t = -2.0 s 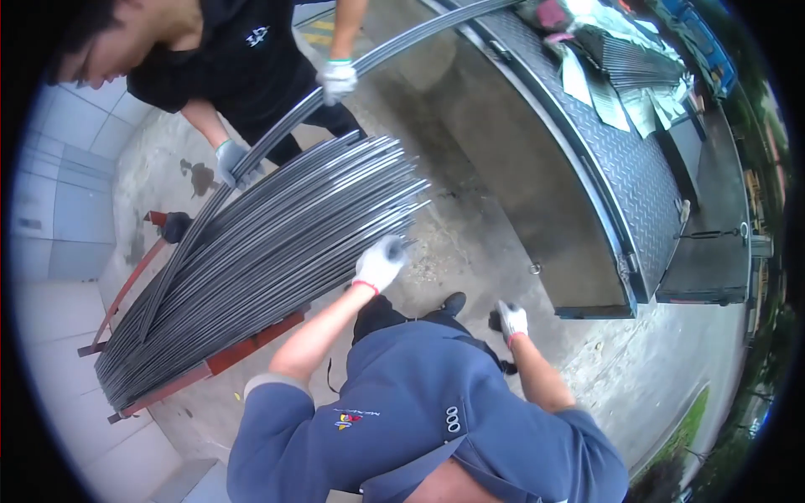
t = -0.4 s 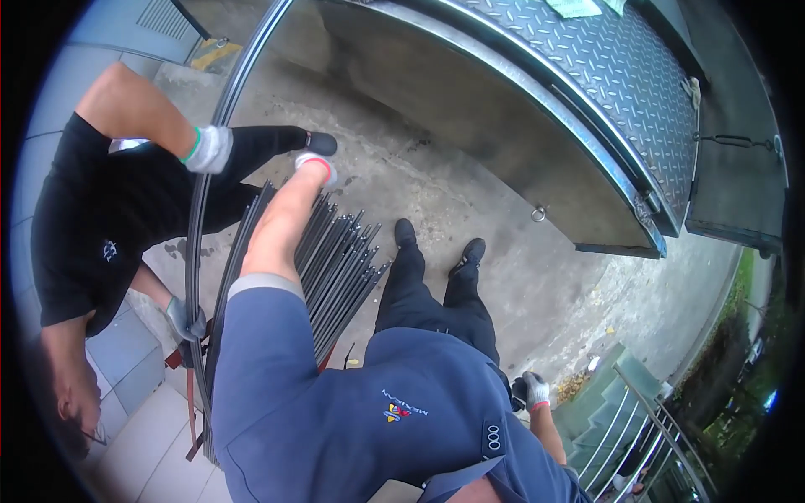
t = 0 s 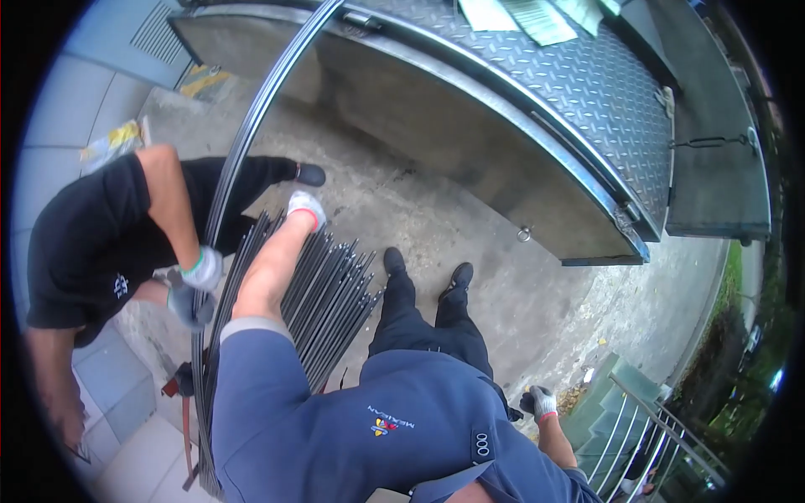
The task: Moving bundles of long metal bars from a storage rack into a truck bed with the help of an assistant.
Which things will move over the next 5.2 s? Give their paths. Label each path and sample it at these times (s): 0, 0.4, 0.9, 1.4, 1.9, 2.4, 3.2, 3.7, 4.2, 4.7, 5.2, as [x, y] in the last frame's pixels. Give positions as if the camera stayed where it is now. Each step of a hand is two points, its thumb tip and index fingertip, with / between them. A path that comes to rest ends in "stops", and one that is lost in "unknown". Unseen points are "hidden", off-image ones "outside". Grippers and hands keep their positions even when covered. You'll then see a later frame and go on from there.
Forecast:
bundle of long metal bars: hidden hidden hidden hidden hidden outside outside outside outside outside [631, 23]
left hand: [323, 211]/[318, 206] [344, 222]/[336, 223] [379, 255]/[372, 251] [460, 194]/[454, 182] [519, 59]/[514, 46] [516, 55]/[517, 43] [506, 53]/[510, 44] [502, 55]/[505, 45] [504, 54]/[508, 45] [506, 47]/[502, 41] [536, 111]/[521, 108]
right hand: [532, 388]/[530, 387] [537, 377]/[535, 377] [537, 383]/[534, 383] [587, 302]/[580, 303] [588, 72]/[565, 75] outside outside outside outside/[562, 1] [539, 66]/[536, 76] [453, 176]/[440, 186]

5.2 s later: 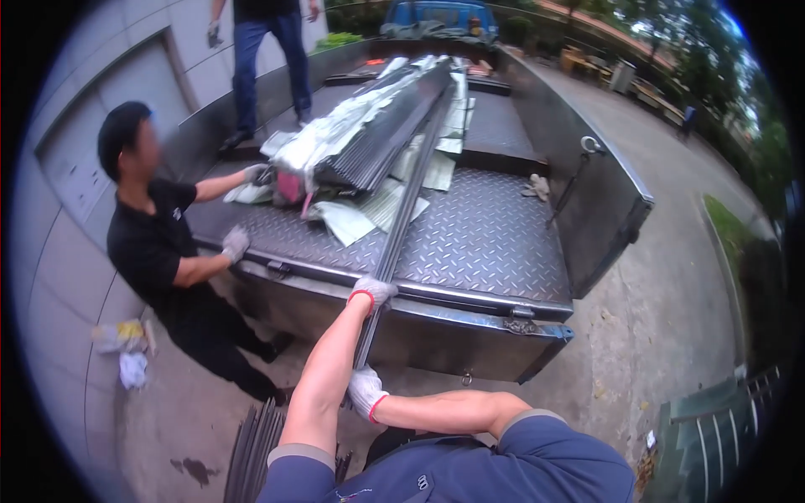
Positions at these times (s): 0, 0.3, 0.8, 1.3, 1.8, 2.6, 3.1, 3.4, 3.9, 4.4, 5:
bundle of long metal bars: [418, 176] [410, 205] [357, 327] [344, 367] [352, 352] [325, 410] [308, 450] [305, 468] [299, 496] outside outside
left hand: [396, 290]/[388, 293] [390, 314]/[380, 312] [344, 450]/[335, 440] [320, 492]/[311, 478] [319, 489]/[318, 488] outside [281, 495]/[280, 489] outside/[279, 502] [286, 483]/[287, 474] outside outside
right hand: [341, 363]/[342, 372] [333, 396]/[342, 407] [410, 361]/[393, 325] [362, 326]/[344, 327] [364, 334]/[351, 329] [334, 393]/[316, 389] [345, 369]/[333, 363] [353, 347]/[337, 341] [337, 418]/[321, 412] [345, 419]/[338, 404] [328, 462]/[316, 447]

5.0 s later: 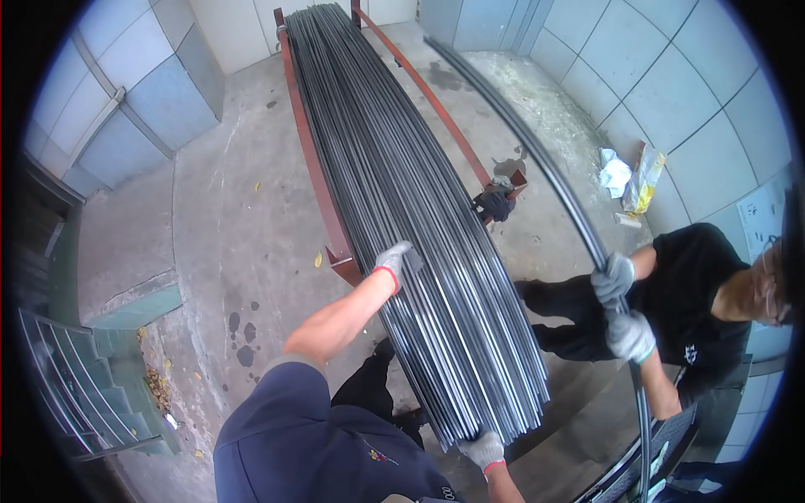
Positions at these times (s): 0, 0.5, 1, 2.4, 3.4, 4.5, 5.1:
left hand: [408, 241]/[413, 246] [411, 301]/[399, 278] [450, 409]/[459, 404] outside stops
right hand: [459, 441]/[475, 431] [485, 354]/[499, 356] [442, 484]/[446, 487] outside outside outside outside

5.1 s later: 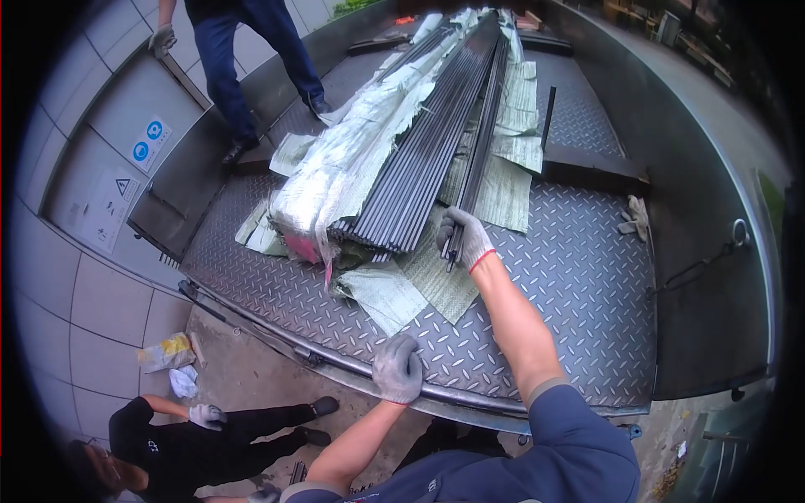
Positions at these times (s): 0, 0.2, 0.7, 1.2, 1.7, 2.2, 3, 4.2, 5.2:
bundle of long metal bars: [483, 138] [487, 135] [471, 174] [487, 229] [501, 253] [488, 357] [463, 386] [425, 453] [401, 472]
left hand: [412, 353]/[414, 342] [416, 353]/[418, 344] [424, 345]/[421, 335] [475, 352]/[440, 325] [456, 374]/[437, 366] [417, 481]/[401, 467] outside/[398, 495] outside outside/[375, 501]
right hand: [450, 208]/[450, 213] [455, 208]/[461, 218] [443, 322]/[447, 334] [409, 410]/[401, 412] [401, 433]/[391, 436] outside [448, 440]/[419, 433] [413, 465]/[407, 461] [414, 449]/[403, 444]

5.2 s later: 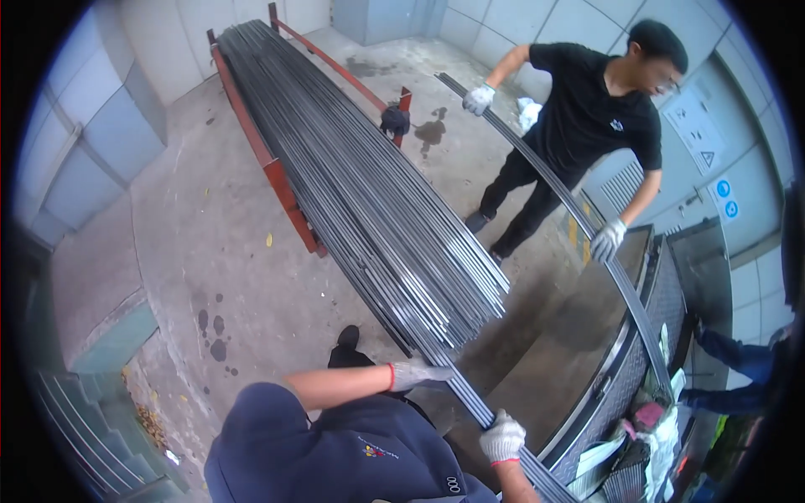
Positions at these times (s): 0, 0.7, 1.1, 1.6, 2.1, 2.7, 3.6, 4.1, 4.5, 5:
bundle of long metal bars: [484, 417] [459, 375] [417, 287] [443, 308] [438, 307] [419, 284] [398, 263] [351, 203] [355, 202] [338, 165]
left hand: [449, 376]/[456, 366] [452, 361]/[460, 350] [397, 239]/[408, 238] [404, 231]/[408, 239] [392, 220]/[400, 228] [412, 246]/[416, 249] [395, 235]/[398, 237] [361, 189]/[364, 193] [356, 191]/[364, 194] [342, 153]/[351, 161]
right hand: [489, 427]/[497, 419] [501, 450]/[515, 438] [454, 363]/[472, 346] [520, 433]/[540, 408] [514, 417]/[525, 404] [492, 392]/[502, 370] [489, 403]/[499, 389] [416, 314]/[422, 302] [420, 329]/[434, 322] [434, 322]/[449, 313]

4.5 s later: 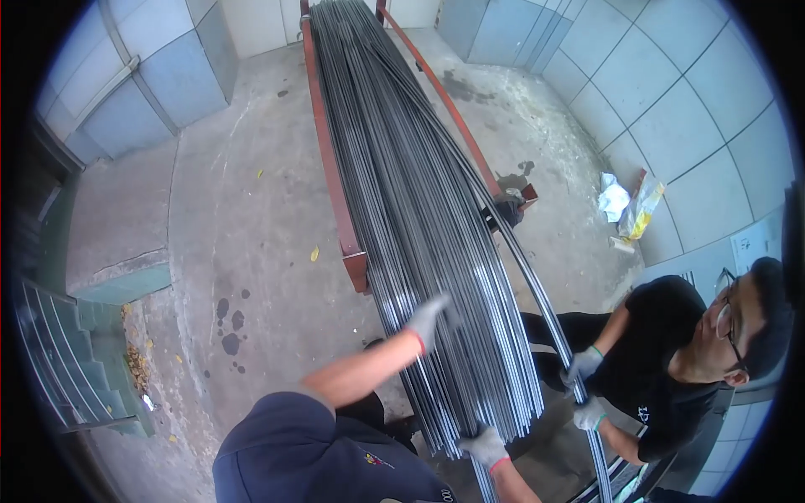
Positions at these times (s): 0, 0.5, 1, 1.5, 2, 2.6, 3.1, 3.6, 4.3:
bundle of long metal bars: [434, 289] [432, 248] hidden hidden hidden hidden hidden hidden hidden
left hand: [446, 298]/[451, 298] [440, 235]/[444, 242] [414, 333]/[408, 316] [465, 435]/[473, 436] outside outside stops
right hand: [455, 442]/[468, 432] [470, 439]/[484, 429] [521, 354]/[538, 340] [465, 491]/[468, 492] outside outside outside outside outside

